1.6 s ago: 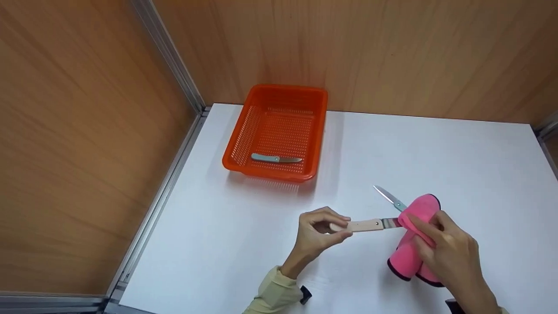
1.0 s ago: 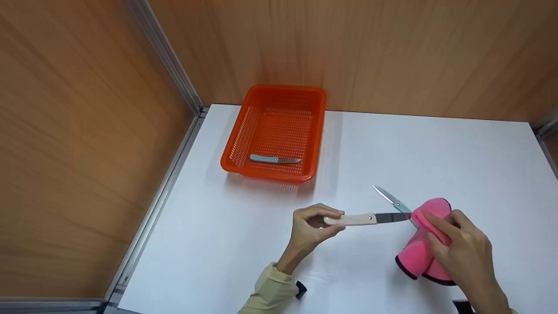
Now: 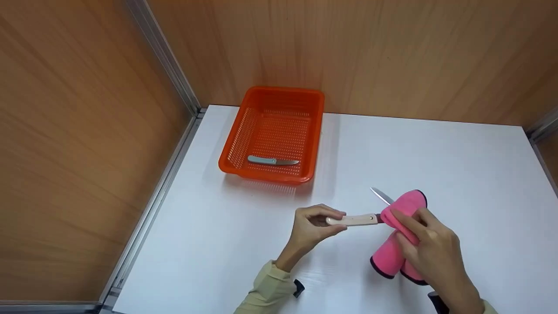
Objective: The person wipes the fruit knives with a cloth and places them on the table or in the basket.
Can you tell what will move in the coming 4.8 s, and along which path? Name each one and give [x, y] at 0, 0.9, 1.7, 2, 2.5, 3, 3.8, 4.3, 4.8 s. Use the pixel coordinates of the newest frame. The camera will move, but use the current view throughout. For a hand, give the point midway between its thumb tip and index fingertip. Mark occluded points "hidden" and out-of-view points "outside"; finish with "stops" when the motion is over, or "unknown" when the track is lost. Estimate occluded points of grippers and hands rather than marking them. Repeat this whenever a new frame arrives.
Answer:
pink cloth with black trim: [398, 234] [406, 238] [423, 240] [417, 239] [399, 233] [402, 237] [419, 237] [402, 235] [394, 232]
right hand: [395, 223] [403, 227] [427, 221] [418, 221] [389, 224] [397, 224] [421, 218] [400, 221] [386, 227]

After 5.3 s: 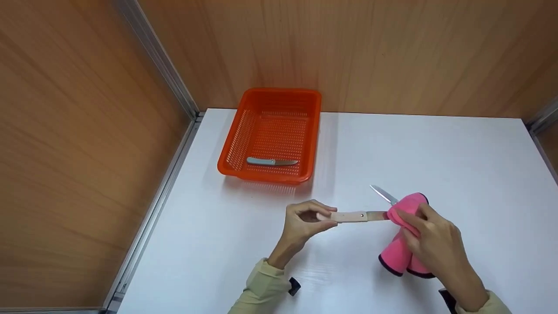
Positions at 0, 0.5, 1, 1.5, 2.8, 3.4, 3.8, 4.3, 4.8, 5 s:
pink cloth with black trim: [404, 234] [416, 238] [419, 240] [418, 238] [390, 226] [403, 233] [413, 228] [391, 220] [394, 223] [398, 227]
left hand: [330, 220] [324, 212] [321, 209] [326, 213] [332, 215] [326, 214] [327, 210] [335, 207] stops
right hand: [399, 221] [414, 222] [418, 223] [418, 221] [381, 223] [398, 219] [411, 210] [386, 209] [388, 214] [393, 214]

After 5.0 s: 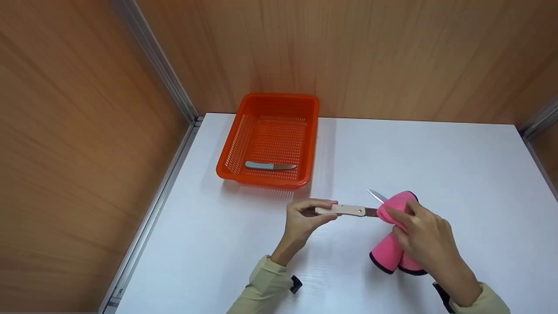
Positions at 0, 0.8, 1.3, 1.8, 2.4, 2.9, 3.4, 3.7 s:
cream-handled fruit knife: [359, 211] [356, 210] [360, 210] [356, 211] [357, 212] [358, 214] [352, 209] [335, 190]
pink cloth with black trim: [395, 230] [404, 228] [394, 222] [395, 230] [403, 226] [389, 227] [398, 232] [410, 235]
left hand: [331, 212] [328, 212] [334, 213] [328, 214] [329, 214] [333, 214] [324, 209] [307, 191]
right hand: [390, 218] [401, 215] [379, 220] [391, 220] [398, 212] [375, 221] [395, 218] [407, 218]

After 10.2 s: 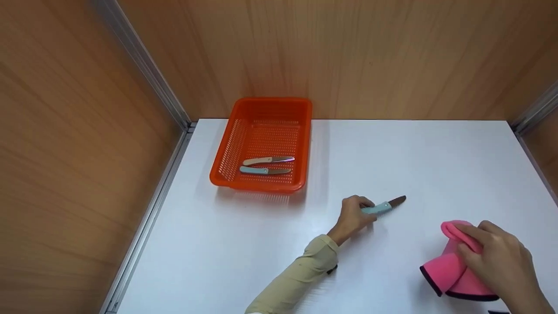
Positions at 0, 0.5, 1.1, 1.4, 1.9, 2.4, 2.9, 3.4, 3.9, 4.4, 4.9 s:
pink cloth with black trim: [454, 260] [455, 256] [447, 242] [432, 240] [418, 232] [417, 238] [424, 242] [424, 237] [407, 236] [404, 237] [410, 240]
light blue-handled fruit knife: [380, 208] [380, 204] [388, 210] [391, 216] [390, 219] [382, 221] [374, 220] [372, 223] [379, 227] [375, 227] [368, 227]
left hand: [372, 212] [362, 206] [362, 212] [364, 219] [362, 223] [352, 225] [345, 225] [347, 227] [352, 230] [345, 230] [337, 231]
right hand: [460, 238] [461, 231] [455, 217] [437, 217] [407, 226] [415, 227] [428, 223] [427, 220] [397, 228] [399, 227] [407, 225]

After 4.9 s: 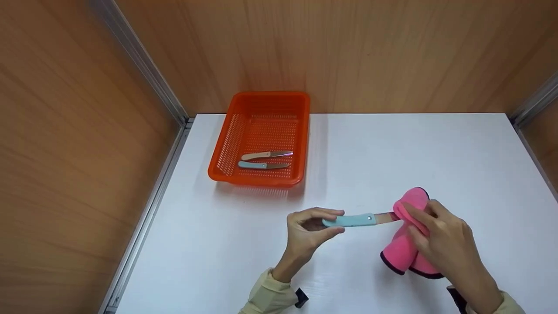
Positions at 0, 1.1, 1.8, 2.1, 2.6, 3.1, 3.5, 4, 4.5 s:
pink cloth with black trim: [409, 232] [395, 229] [397, 231] [399, 232] [410, 232] [385, 236] [386, 233] [400, 234] [403, 237]
light blue-handled fruit knife: [367, 219] [370, 215] [361, 216] [358, 217] [354, 216] [361, 222] [361, 221] [348, 216] [344, 206]
left hand: [336, 224] [340, 220] [331, 222] [327, 223] [324, 225] [333, 230] [331, 228] [318, 222] [311, 211]
right hand: [406, 217] [392, 218] [395, 217] [398, 216] [410, 214] [380, 225] [383, 224] [398, 216] [401, 219]

